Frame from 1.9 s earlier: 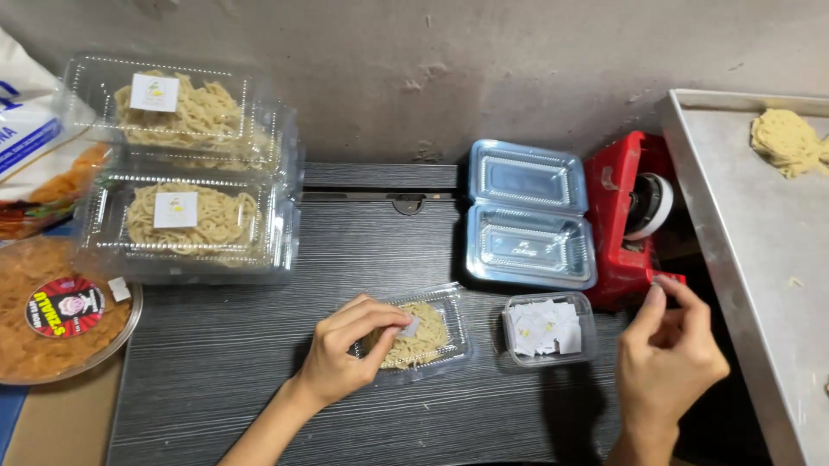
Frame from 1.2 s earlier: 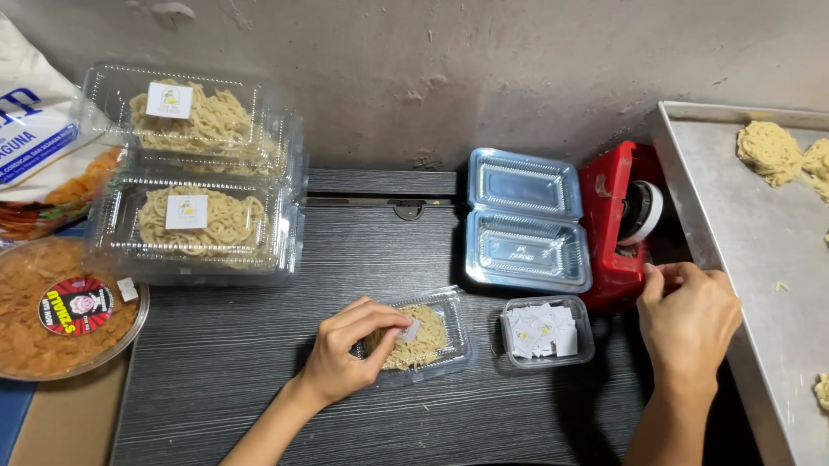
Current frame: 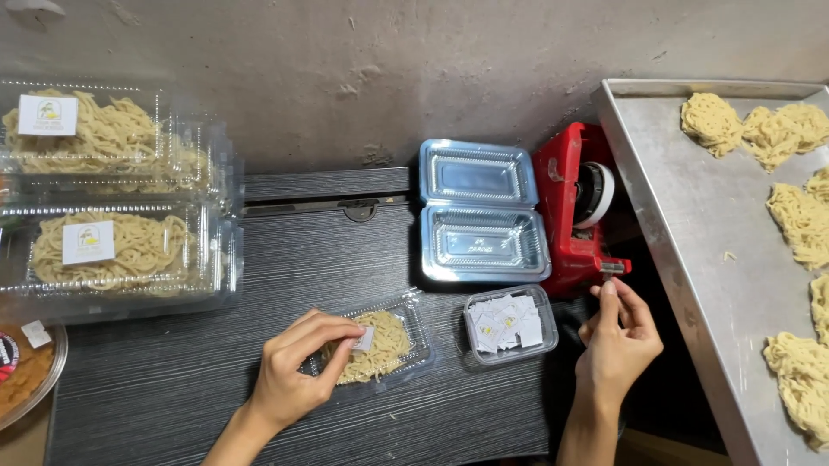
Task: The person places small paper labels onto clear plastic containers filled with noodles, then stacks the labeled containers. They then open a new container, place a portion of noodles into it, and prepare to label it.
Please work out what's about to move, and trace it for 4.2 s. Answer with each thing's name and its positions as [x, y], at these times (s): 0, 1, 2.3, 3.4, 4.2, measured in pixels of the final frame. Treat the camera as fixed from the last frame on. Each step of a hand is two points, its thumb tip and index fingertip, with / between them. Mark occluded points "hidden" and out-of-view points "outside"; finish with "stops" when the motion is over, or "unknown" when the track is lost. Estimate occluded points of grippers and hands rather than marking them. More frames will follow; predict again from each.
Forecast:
piece of clear tape: [609, 281] [605, 283] [362, 331] stops
right hand: [610, 282]/[608, 279] [608, 283]/[601, 287] [365, 337]/[357, 334] [377, 332]/[376, 330] [373, 331]/[374, 341]

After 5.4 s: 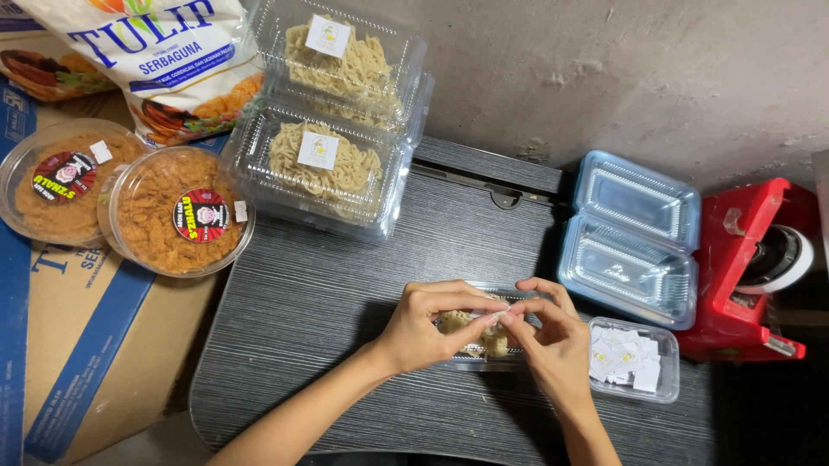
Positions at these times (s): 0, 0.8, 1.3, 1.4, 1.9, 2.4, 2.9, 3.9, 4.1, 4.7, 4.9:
left hand: [499, 322]/[505, 307] [483, 307]/[490, 285] [481, 335]/[474, 333] stops
right hand: [504, 316]/[506, 315] [504, 328]/[518, 289] [497, 328]/[513, 294] [502, 326]/[514, 302] [515, 318]/[493, 303] [517, 321]/[488, 298] [521, 318]/[499, 303] [512, 344]/[487, 340] [508, 337]/[491, 345] [510, 332]/[490, 340] [513, 334]/[487, 336]

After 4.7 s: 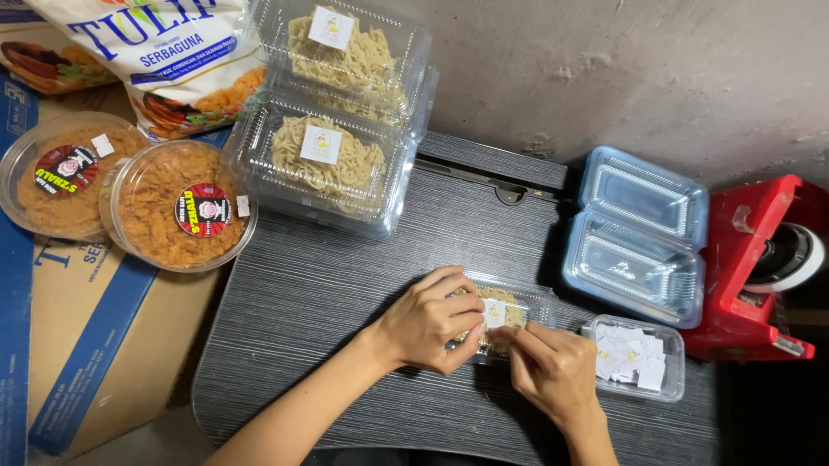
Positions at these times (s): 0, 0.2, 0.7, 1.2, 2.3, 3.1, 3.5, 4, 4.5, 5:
small white paper label: [495, 313] [495, 313] [495, 313] [495, 313] [477, 312] [341, 137] [322, 133] [328, 120] stops
clear plastic container of noodles: [492, 318] [492, 318] [492, 318] [492, 318] [467, 325] [332, 154] [318, 152] [322, 136] stops
left hand: [483, 327]/[478, 327] [482, 328]/[477, 328] [483, 325]/[478, 328] [486, 326]/[478, 325] [435, 365]/[492, 295] [299, 201]/[317, 141] [286, 206]/[282, 128] [195, 159]/[217, 104] [245, 197]/[180, 139] [355, 218]/[373, 186]
right hand: [514, 330]/[494, 338] [517, 331]/[491, 334] [526, 332]/[499, 339] [544, 359]/[528, 346] [511, 329]/[544, 294] [388, 147]/[426, 124] [357, 117]/[406, 73] [369, 122]/[402, 84] [402, 109]/[428, 80] [307, 69]/[299, 48]

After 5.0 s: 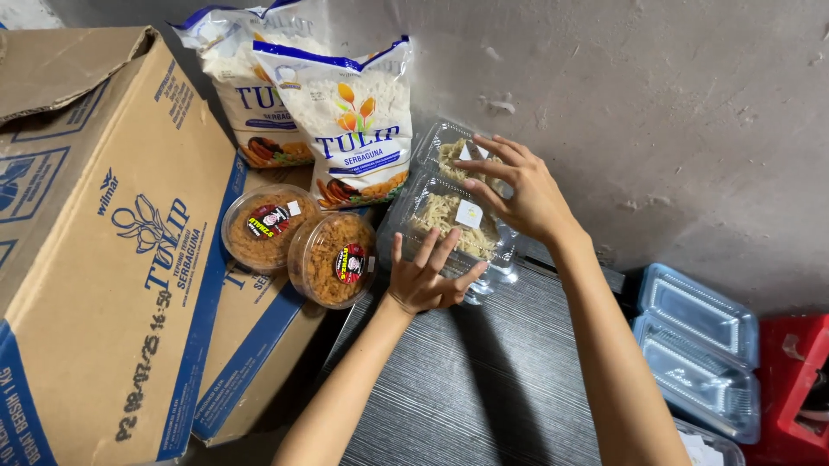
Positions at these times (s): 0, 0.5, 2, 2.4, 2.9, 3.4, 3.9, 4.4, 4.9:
left hand: [466, 286]/[486, 264] [474, 286]/[490, 261] [467, 280]/[488, 256] [474, 293]/[486, 263] [636, 410]/[642, 395] [653, 384]/[663, 377] [649, 379]/[657, 376] [653, 384]/[661, 375] [651, 381]/[650, 332]
right hand: [463, 182]/[457, 168] [500, 156]/[489, 143] [530, 221]/[526, 210] [533, 308]/[550, 275] [677, 462]/[665, 445] [672, 395]/[667, 383] [672, 389]/[664, 382] [673, 391]/[665, 382] [660, 387]/[659, 387]

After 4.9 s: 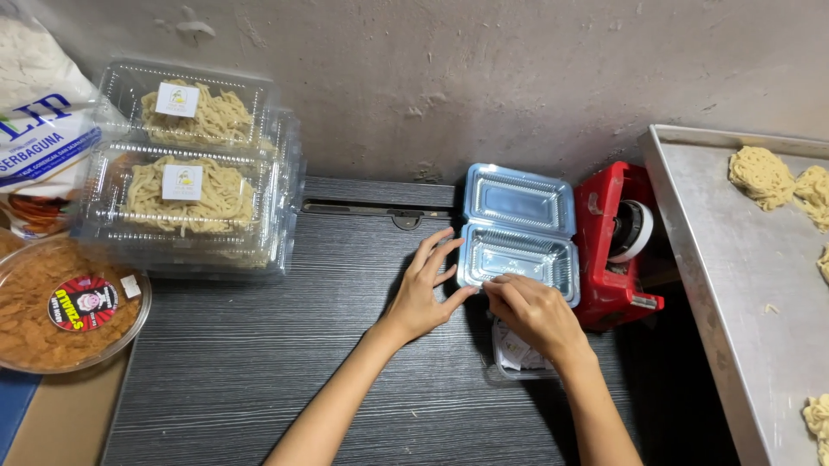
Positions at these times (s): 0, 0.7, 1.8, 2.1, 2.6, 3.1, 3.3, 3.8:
empty clear clamshell container: hidden [507, 253] [462, 248] [444, 248] [437, 249] [409, 252] [410, 250] [403, 298]
empty clear clamshell container: [518, 234] [516, 250] [475, 250] [458, 250] [455, 251] [533, 226] [520, 233] [518, 234]
left hand: [477, 291]/[465, 242] [495, 330]/[496, 306] [491, 338]/[488, 306] [473, 330]/[475, 305] [463, 318]/[459, 304] [429, 296]/[397, 274] [422, 283]/[381, 265] [392, 337]/[337, 327]
right hand: [492, 290]/[490, 291] [564, 297]/[570, 301] [522, 303]/[517, 291] [485, 325]/[495, 292] [493, 310]/[491, 304] [532, 275]/[510, 267] [498, 283]/[483, 273] [479, 303]/[478, 276]

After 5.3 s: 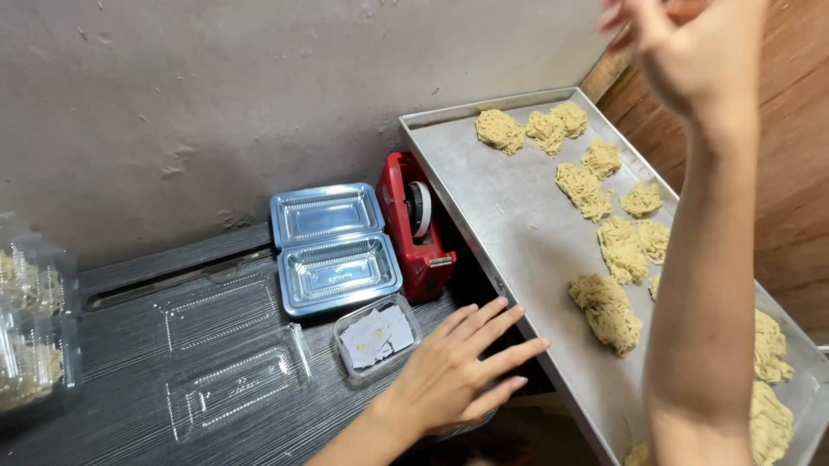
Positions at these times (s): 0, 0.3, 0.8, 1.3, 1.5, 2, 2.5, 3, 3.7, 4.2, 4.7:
portion of yellow noodles: [583, 190] [583, 190] [587, 190] [564, 183] [519, 246] [244, 370] [150, 419] [155, 410] [156, 416] [136, 405] [148, 412]
left hand: [520, 378]/[543, 341] [575, 353]/[562, 315] [586, 319]/[541, 310] [538, 248]/[530, 232] [521, 267]/[502, 235] [260, 351]/[277, 351] [144, 377]/[211, 344] [176, 394]/[209, 347] [209, 427]/[219, 347] [168, 404]/[199, 333] [170, 413]/[208, 338]

